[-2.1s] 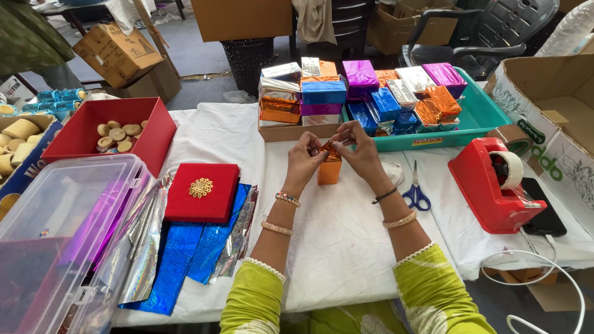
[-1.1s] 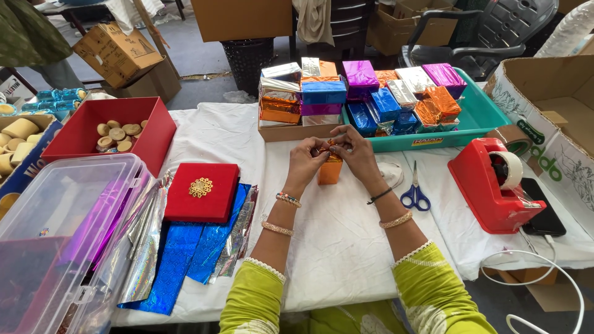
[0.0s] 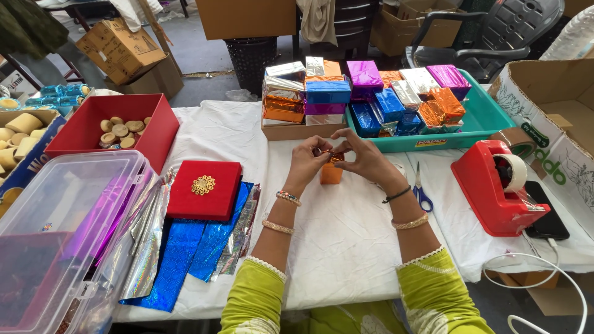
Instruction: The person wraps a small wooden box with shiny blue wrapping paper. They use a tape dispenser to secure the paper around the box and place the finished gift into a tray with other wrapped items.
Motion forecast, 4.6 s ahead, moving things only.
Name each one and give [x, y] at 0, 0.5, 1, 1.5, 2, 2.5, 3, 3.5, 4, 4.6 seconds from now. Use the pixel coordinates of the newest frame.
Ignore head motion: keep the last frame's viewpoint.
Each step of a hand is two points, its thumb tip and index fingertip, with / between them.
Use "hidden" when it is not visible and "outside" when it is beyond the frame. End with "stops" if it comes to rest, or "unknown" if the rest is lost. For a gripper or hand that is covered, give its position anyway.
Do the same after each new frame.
left hand: [330, 153]/[329, 148] [331, 166]/[331, 146] [328, 162]/[328, 154] stops
right hand: [333, 165]/[334, 139] [332, 159]/[331, 142] [340, 148]/[345, 138] [334, 164]/[336, 152] [334, 163]/[336, 148] [337, 163]/[342, 151] [458, 181]/[465, 178] [536, 197]/[541, 203] [528, 200]/[536, 203] [539, 200]/[538, 204]

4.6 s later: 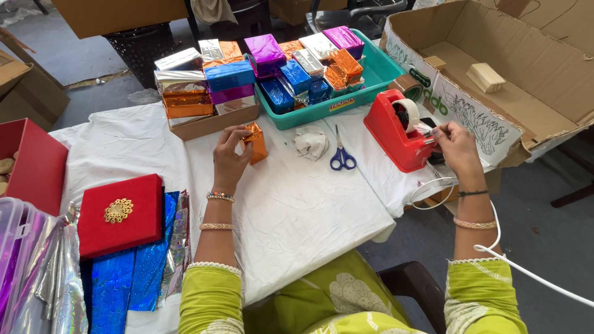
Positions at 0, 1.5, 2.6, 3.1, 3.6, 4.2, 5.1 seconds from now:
piece of clear tape: hidden hidden hidden hidden [431, 143] [432, 152] [273, 131]
right hand: [435, 130]/[435, 133] [431, 148]/[429, 132] [434, 147]/[434, 144] [436, 142]/[442, 141] [436, 145]/[449, 139] [431, 150]/[444, 151] [274, 132]/[269, 125]

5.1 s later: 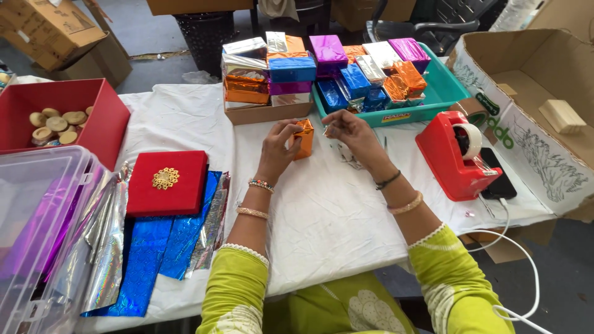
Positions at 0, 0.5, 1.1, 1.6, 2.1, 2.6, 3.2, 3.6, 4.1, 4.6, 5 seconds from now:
piece of clear tape: [327, 129] [303, 121] [303, 121] hidden hidden hidden hidden hidden hidden hidden hidden
left hand: [300, 137]/[300, 129] [301, 131]/[301, 126] [301, 129]/[301, 125] [302, 129]/[302, 125] [303, 132]/[299, 126] [304, 131]/[299, 125] [304, 131]/[299, 126] [304, 131]/[297, 127] [304, 132]/[299, 127] [304, 133]/[301, 119] [305, 138]/[297, 108]
right hand: [327, 130]/[324, 122] [305, 121]/[308, 115] [305, 124]/[306, 116] [307, 123]/[307, 122] [317, 111]/[318, 111] [303, 122]/[304, 119] [302, 124]/[303, 120] [301, 126]/[304, 121] [308, 122]/[308, 116] [309, 130]/[306, 117] [313, 126]/[306, 113]

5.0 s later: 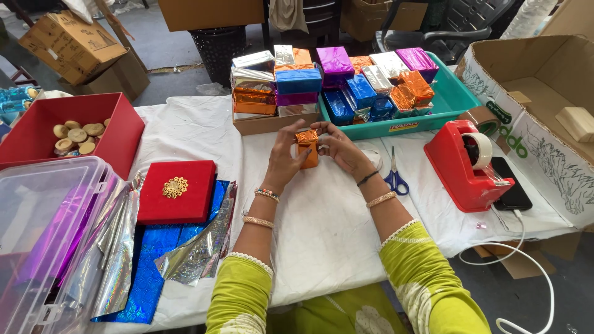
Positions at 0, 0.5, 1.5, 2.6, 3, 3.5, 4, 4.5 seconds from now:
orange foil-wrapped box: [307, 148] [314, 144] [293, 144] [384, 44] [378, 58] stops
left hand: [311, 150]/[303, 121] [311, 152]/[312, 131] [275, 137]/[277, 132] [289, 152]/[295, 156] [292, 153]/[298, 158] stops
right hand: [320, 138]/[313, 125] [327, 125]/[308, 133] [301, 159]/[304, 126] [380, 54]/[401, 47] [373, 67]/[400, 57] [379, 60]/[394, 58] [450, 41]/[454, 40] [560, 135]/[587, 119]

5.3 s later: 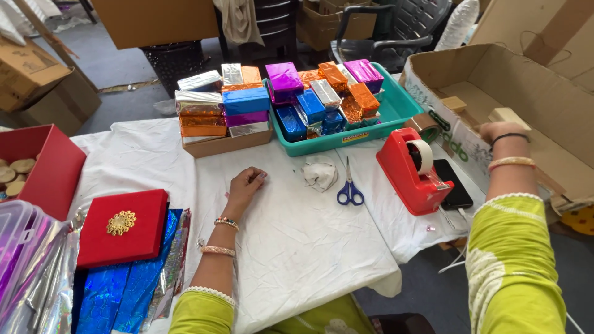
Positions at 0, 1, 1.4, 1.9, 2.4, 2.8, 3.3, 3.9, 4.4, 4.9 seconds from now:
small wooden box with swivel lid: [454, 104] [453, 95] [452, 92] hidden hidden hidden hidden hidden [451, 55] [283, 163]
left hand: [262, 176]/[265, 175] [272, 184]/[273, 183] [274, 184]/[275, 184] [274, 185]/[274, 184] [274, 184]/[274, 183] [273, 185]/[274, 184] [273, 186]/[274, 185] [271, 187]/[273, 186] [271, 187]/[271, 186] [266, 173]/[270, 163]
right hand: [475, 132]/[486, 129] [452, 89]/[463, 96] [449, 96]/[459, 95] [454, 102]/[465, 104] [448, 107]/[460, 112] [463, 107]/[472, 113] [462, 110]/[469, 116] [458, 98]/[466, 102] [467, 38]/[466, 35] [305, 147]/[304, 143]

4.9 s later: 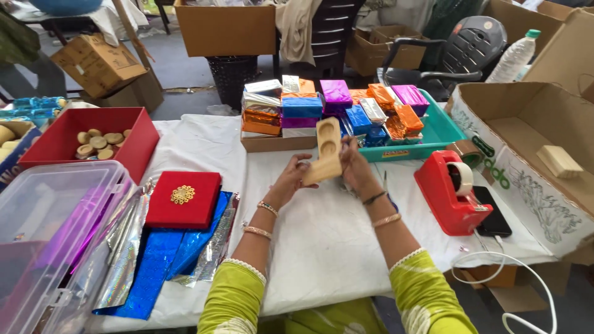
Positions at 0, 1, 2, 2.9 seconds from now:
small wooden box with swivel lid: [326, 153] [315, 183] [309, 181] [310, 178]
crumpled white cloth: [347, 186] [357, 183] [323, 194] [346, 170]
left hand: [308, 163]/[311, 156] [306, 194]/[306, 174] [309, 194]/[302, 167] [305, 180]/[293, 146]
right hand: [345, 146]/[344, 143] [359, 185]/[362, 174] [326, 203]/[327, 189] [348, 168]/[353, 163]

